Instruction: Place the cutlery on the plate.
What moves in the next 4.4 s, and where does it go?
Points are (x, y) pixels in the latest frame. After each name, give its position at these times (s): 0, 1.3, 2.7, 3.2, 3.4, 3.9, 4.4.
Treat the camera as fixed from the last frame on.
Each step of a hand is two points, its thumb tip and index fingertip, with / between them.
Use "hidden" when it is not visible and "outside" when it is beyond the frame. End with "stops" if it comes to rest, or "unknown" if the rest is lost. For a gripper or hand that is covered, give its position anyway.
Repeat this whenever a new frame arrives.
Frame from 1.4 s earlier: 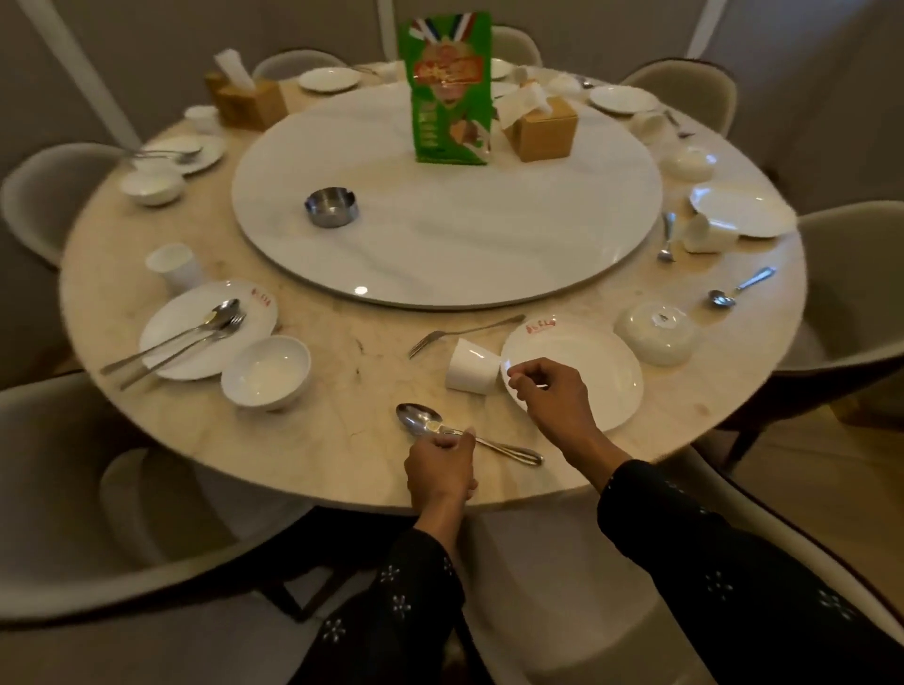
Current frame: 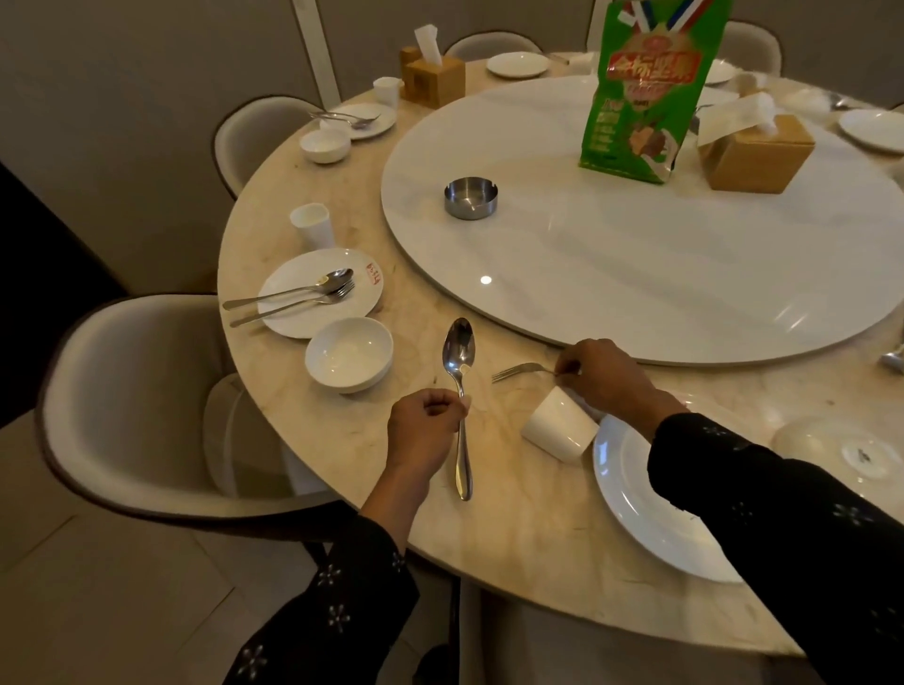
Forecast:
silver spoon: (460, 398) (692, 522) (704, 531) (704, 531) (704, 528) (692, 532) (696, 534)
silver fork: (548, 371) (725, 536) (734, 545) (734, 545) (733, 548) (728, 536) (735, 535)
left hand: (465, 396)/(465, 402) (700, 508)/(670, 498) (638, 547)/(612, 507) (685, 524)/(666, 490) (722, 525)/(705, 493) (701, 529)/(679, 497) (563, 418)/(511, 407)
right hand: (567, 377)/(560, 379) (701, 516)/(717, 506) (799, 546)/(794, 507) (775, 529)/(786, 498) (730, 544)/(736, 515) (718, 519)/(717, 494) (773, 522)/(801, 487)

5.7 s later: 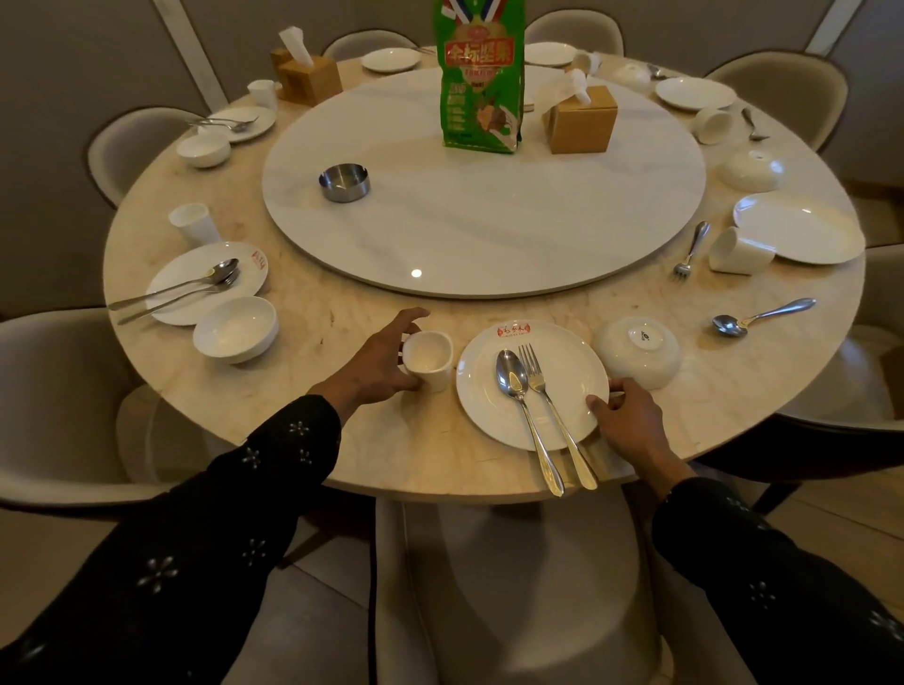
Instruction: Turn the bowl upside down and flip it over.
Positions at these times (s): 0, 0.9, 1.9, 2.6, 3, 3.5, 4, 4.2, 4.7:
small white bowl: (637, 352) (637, 352) (637, 352) (657, 355) (662, 361) (680, 329) (662, 321) (657, 331) (647, 348)
left hand: (426, 387)/(428, 314) (499, 333)/(485, 290) (647, 359)/(628, 342) (661, 327)/(613, 326) (652, 325)/(610, 332) (649, 318)/(630, 322) (637, 334)/(625, 309) (639, 336)/(611, 315) (639, 371)/(621, 375)
right hand: (590, 395)/(604, 385) (651, 374)/(650, 370) (702, 371)/(698, 361) (694, 325)/(676, 338) (691, 317)/(673, 337) (701, 293)/(695, 291) (709, 293)/(686, 283) (697, 312)/(675, 320) (684, 338)/(668, 340)

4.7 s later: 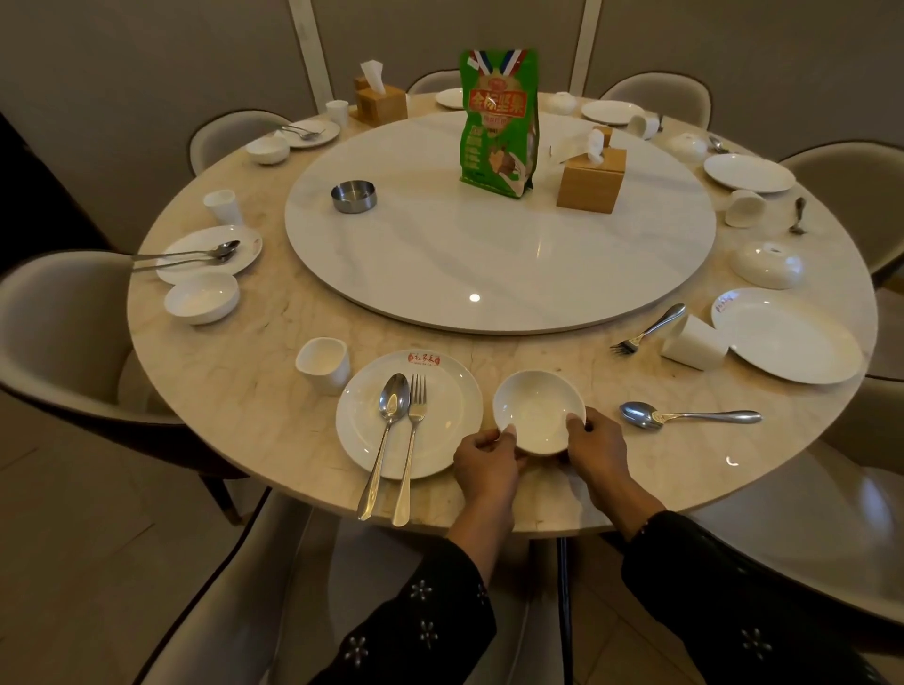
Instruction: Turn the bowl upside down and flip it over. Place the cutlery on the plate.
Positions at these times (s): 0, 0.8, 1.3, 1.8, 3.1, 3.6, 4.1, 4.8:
left hand: (509, 429)/(498, 430) (319, 408)/(312, 402) (340, 432)/(339, 406) (339, 426)/(337, 404) (559, 391)/(557, 384) outside outside (748, 406)/(750, 404)
right hand: (574, 411)/(568, 410) (551, 432)/(561, 431) (547, 442)/(560, 434) (547, 439)/(565, 434) (719, 448)/(707, 436) outside outside (802, 365)/(789, 359)

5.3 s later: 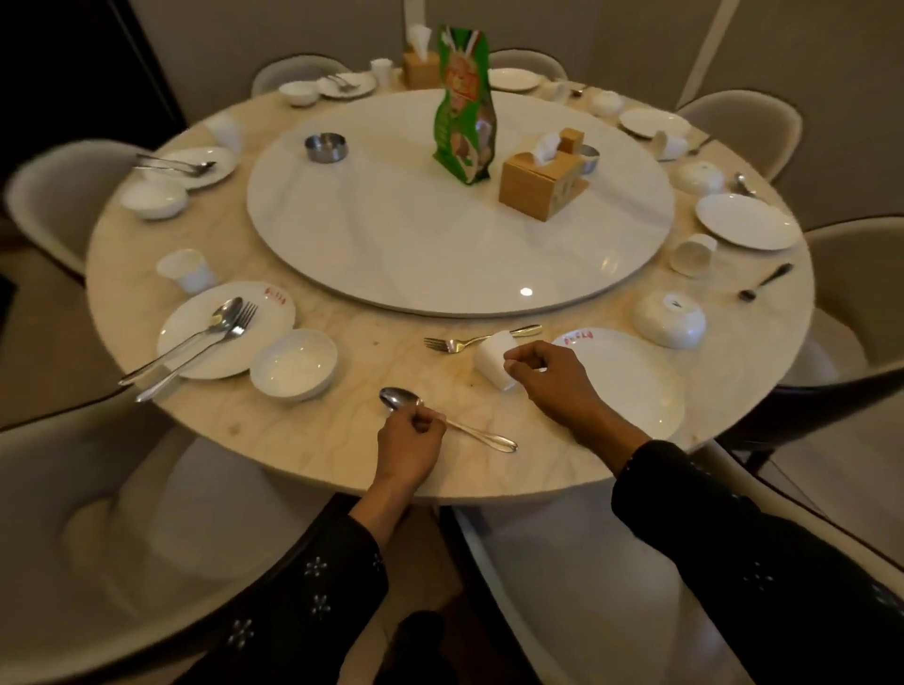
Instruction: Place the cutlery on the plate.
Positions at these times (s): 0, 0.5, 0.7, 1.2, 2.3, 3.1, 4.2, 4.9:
silver spoon: (445, 419) (446, 421) (440, 418) (415, 401) (464, 293) (614, 407) stops
silver fork: (480, 339) (480, 339) (480, 339) (477, 338) (542, 262) (688, 380) (633, 405) (632, 404)
left hand: (441, 417)/(443, 417) (442, 405)/(397, 405) (438, 404)/(401, 396) (420, 383)/(410, 376) (471, 277)/(461, 275) (620, 385)/(614, 386) (614, 393)/(607, 397) (572, 415)/(550, 400)
right hand: (509, 359)/(507, 354) (476, 323)/(474, 320) (469, 300)/(469, 297) (481, 331)/(476, 335) (533, 261)/(539, 259) (681, 359)/(681, 364) (624, 392)/(630, 397) (673, 376)/(664, 353)

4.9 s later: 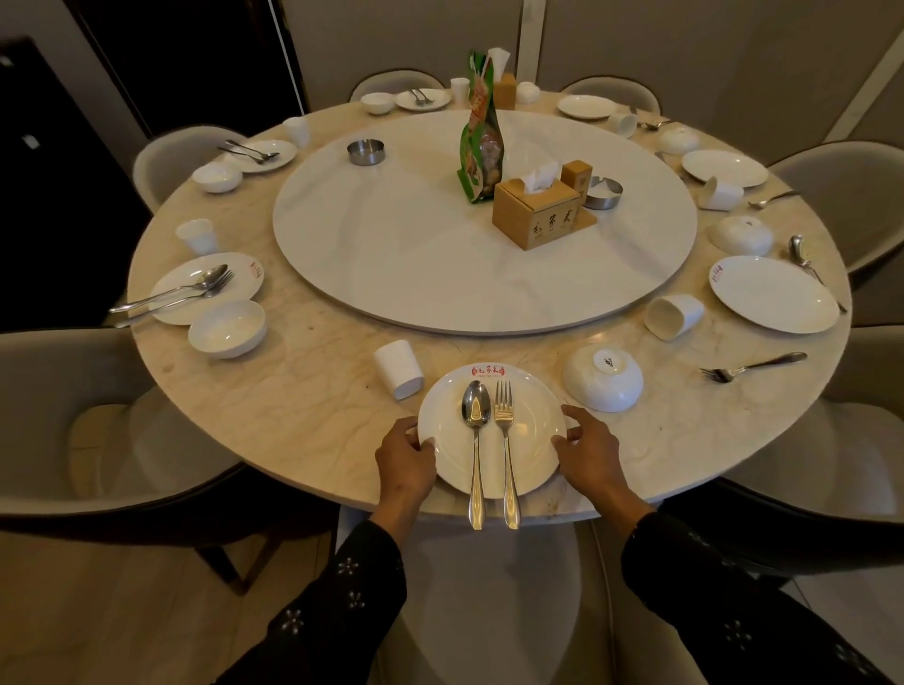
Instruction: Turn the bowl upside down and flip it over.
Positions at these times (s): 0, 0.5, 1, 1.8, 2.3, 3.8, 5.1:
small white bowl: (603, 377) (603, 377) (603, 377) (603, 377) (603, 377) (616, 362) (613, 394)
left hand: (429, 439)/(420, 420) (413, 398)/(376, 396) (423, 363)/(385, 353) (387, 400)/(394, 348) (406, 400)/(399, 337) (617, 331)/(587, 331) (587, 375)/(583, 361)
right hand: (555, 434)/(563, 407) (544, 425)/(559, 412) (539, 439)/(558, 412) (538, 438)/(557, 411) (537, 433)/(555, 410) (657, 318)/(635, 339) (660, 373)/(647, 355)

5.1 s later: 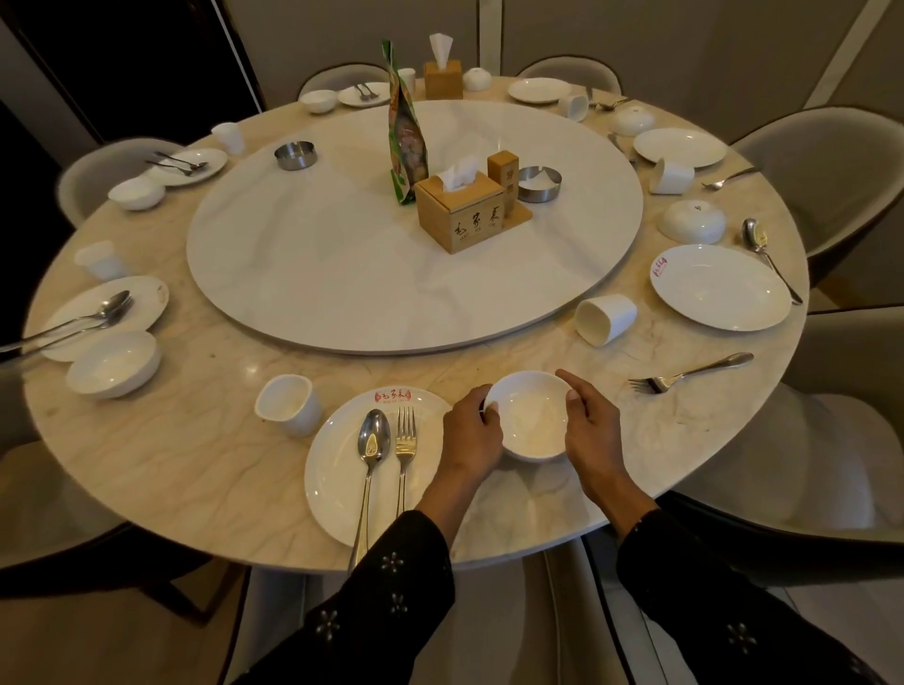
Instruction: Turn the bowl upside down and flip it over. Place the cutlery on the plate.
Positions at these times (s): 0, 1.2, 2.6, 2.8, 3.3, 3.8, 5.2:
white plate with red logo: (384, 463) (387, 470) (376, 489) (376, 489) (376, 489) (376, 489) hidden
left hand: (492, 399)/(492, 382) (320, 502)/(307, 469) (301, 529)/(293, 521) (296, 508)/(291, 503) (352, 424)/(357, 422) (594, 498)/(604, 506) (774, 337)/(763, 342)
right hand: (574, 392)/(563, 371) (555, 438)/(565, 409) (551, 457)/(588, 442) (548, 462)/(578, 437) (608, 447)/(611, 414) (877, 529)/(841, 507) (842, 296)/(829, 297)

